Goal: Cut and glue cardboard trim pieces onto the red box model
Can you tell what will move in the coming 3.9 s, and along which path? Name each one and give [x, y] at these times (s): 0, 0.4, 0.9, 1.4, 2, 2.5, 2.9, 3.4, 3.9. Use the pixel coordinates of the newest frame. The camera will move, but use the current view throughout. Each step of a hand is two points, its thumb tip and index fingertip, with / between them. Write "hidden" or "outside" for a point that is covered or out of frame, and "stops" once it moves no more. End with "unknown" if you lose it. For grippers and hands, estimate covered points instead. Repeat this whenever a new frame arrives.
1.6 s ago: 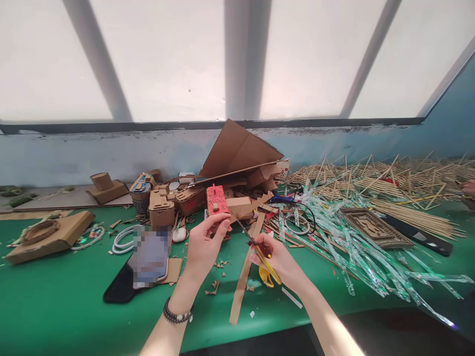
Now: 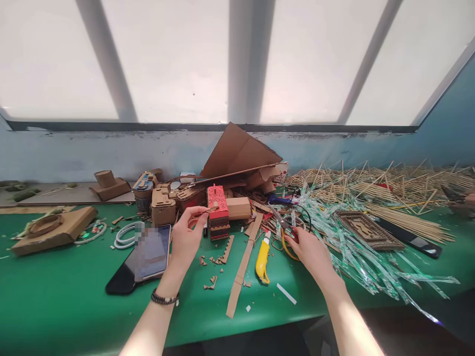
red and yellow handled scissors: [285, 227] [301, 239] stops
small cardboard trim piece: [210, 210] [221, 212] [228, 205] [259, 230] [260, 234] [260, 232] [263, 236] [253, 227] [252, 230]
small white glue bottle: hidden hidden [260, 200] [266, 202] [267, 199] [261, 202] [271, 197] [266, 207] [259, 204]
left hand: [208, 214]/[206, 212] [218, 215]/[220, 210] [223, 205]/[229, 204] [260, 228]/[257, 228] [267, 239]/[261, 228] [265, 236]/[266, 226] [269, 245]/[268, 228] [260, 236]/[255, 219] [260, 239]/[252, 213]
right hand: [289, 236]/[293, 238] [264, 217]/[265, 215] [263, 200]/[265, 201] [272, 190]/[267, 196] [276, 185]/[269, 191] [269, 189]/[259, 195] [282, 186]/[272, 191] [269, 192]/[259, 199] [264, 194]/[255, 198]

